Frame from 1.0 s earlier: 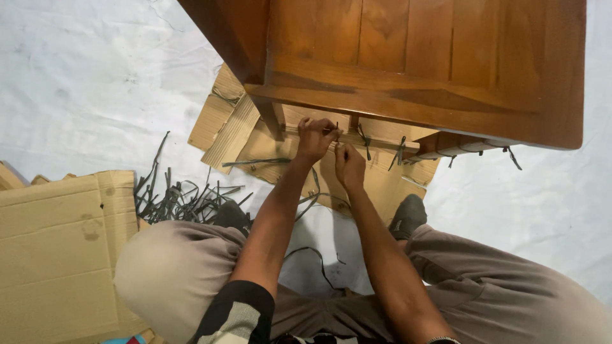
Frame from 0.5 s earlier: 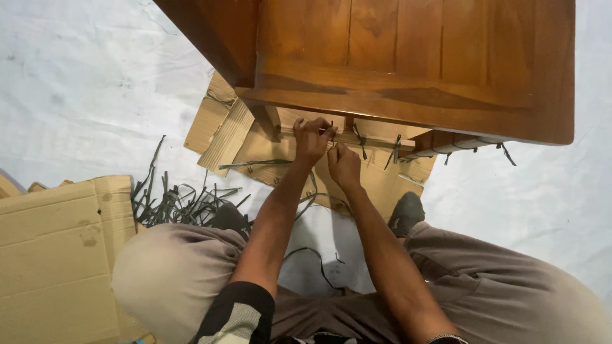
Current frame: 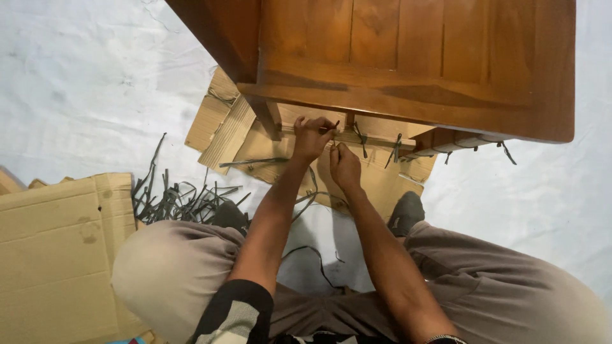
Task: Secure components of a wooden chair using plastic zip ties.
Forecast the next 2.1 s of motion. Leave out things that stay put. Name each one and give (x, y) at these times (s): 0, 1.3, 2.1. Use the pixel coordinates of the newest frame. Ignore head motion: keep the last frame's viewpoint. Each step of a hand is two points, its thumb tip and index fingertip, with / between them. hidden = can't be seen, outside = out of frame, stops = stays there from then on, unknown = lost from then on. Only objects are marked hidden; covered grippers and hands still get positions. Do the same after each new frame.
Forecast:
left hand: (337, 133)/(333, 130) (269, 168)/(271, 163) (230, 184)/(234, 182)
right hand: (333, 148)/(336, 158) (307, 187)/(310, 187) (303, 194)/(306, 193)

